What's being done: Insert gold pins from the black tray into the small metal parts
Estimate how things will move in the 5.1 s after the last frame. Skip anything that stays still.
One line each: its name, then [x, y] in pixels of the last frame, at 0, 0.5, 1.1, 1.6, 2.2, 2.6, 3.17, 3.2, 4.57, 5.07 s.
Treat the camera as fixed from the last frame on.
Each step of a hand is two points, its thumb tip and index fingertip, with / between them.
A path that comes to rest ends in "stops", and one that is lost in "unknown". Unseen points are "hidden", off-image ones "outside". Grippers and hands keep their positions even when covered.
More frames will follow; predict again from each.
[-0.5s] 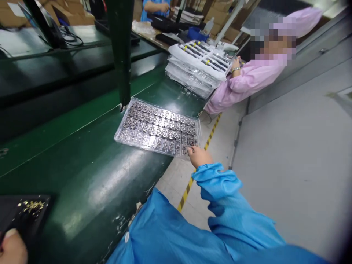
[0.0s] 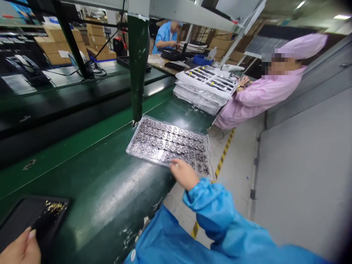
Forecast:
cream pointed stick tool: hidden hidden hidden hidden [135, 199] [133, 200] [131, 201] [131, 201] [143, 188] hidden
small metal part: [172, 162] [118, 201] [119, 206] [114, 210] [118, 206] [119, 206] [119, 205] [119, 206] [82, 174] [56, 177]
right hand: [164, 168]/[162, 166] [114, 209]/[115, 199] [120, 221]/[117, 219] [126, 222]/[127, 228] [139, 186]/[137, 184] [137, 193]/[136, 187] [136, 194]/[134, 188] [136, 194]/[134, 188] [144, 171]/[140, 174] [201, 156]/[201, 157]

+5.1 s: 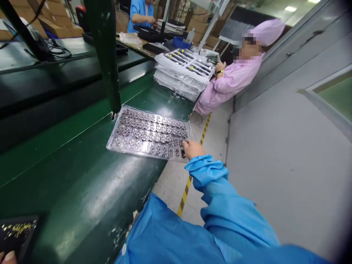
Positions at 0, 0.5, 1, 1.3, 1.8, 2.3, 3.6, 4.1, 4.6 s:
cream pointed stick tool: hidden hidden hidden hidden [128, 207] [115, 200] [121, 188] hidden hidden
small metal part: [2, 199] outside stops
small metal part: hidden [154, 150] [87, 222] [77, 230] [85, 221] [90, 215] [70, 199] [7, 212] outside
small metal part: hidden hidden hidden hidden hidden hidden hidden [186, 156] [154, 168]
right hand: [184, 143]/[184, 143] [155, 152]/[154, 151] [101, 216]/[103, 208] [98, 216]/[100, 220] [114, 191]/[117, 196] [120, 190]/[117, 185] [120, 170]/[117, 176] [185, 153]/[185, 157] [152, 164]/[153, 160]

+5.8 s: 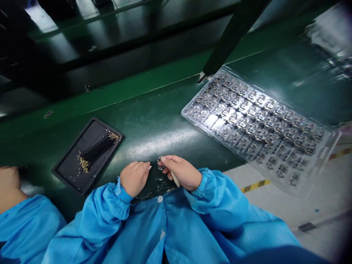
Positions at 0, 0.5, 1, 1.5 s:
cream pointed stick tool: [175, 178] [175, 174] [175, 170] [176, 166]
left hand: [150, 167]/[150, 166] [152, 169]/[152, 164] [158, 172]/[159, 167] [157, 167]/[157, 165]
right hand: [162, 157]/[159, 162] [163, 159]/[160, 162] [159, 165]/[157, 169] [179, 148]/[173, 150]

